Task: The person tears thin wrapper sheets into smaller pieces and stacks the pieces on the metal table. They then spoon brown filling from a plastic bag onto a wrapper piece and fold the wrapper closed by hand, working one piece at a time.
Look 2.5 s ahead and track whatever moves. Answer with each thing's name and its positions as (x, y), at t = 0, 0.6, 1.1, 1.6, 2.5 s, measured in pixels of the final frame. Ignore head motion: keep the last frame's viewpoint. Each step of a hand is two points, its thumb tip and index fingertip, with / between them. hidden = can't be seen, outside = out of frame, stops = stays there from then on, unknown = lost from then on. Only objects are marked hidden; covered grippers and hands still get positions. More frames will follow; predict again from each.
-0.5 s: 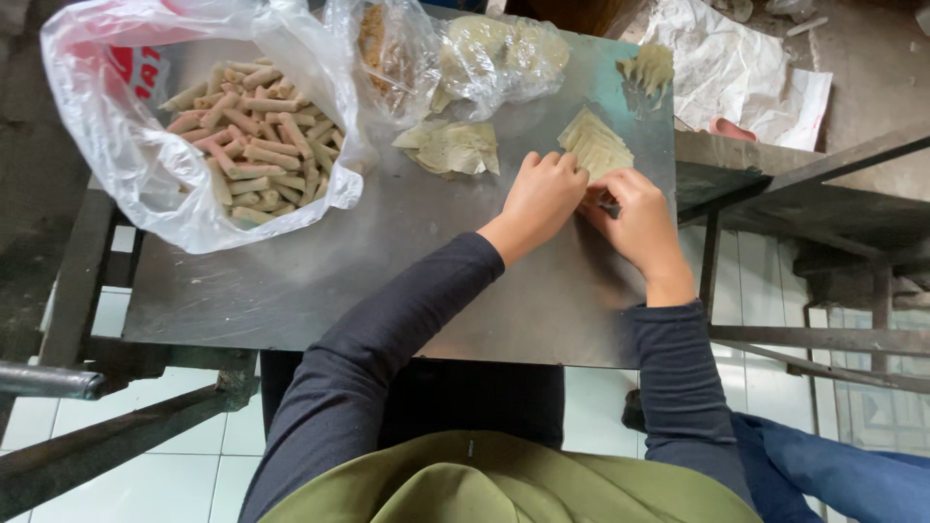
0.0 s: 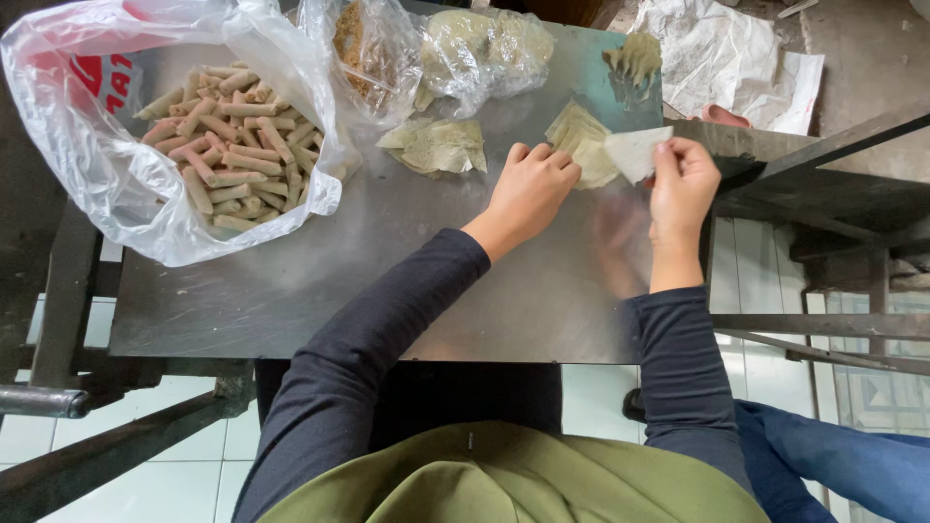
triangular wrapper piece: (635, 151) (463, 214) (473, 222) stops
clear plastic bag of brown filling: (366, 58) (366, 58) (366, 58) (361, 34) (386, 48)
left hand: (552, 189)/(562, 183) (402, 210)/(394, 192) (524, 371)/(518, 361) (455, 227)/(439, 215) outside
right hand: (661, 140)/(658, 140) (468, 223)/(471, 196) (546, 212)/(552, 192) (378, 91)/(387, 73) (420, 43)/(421, 39)

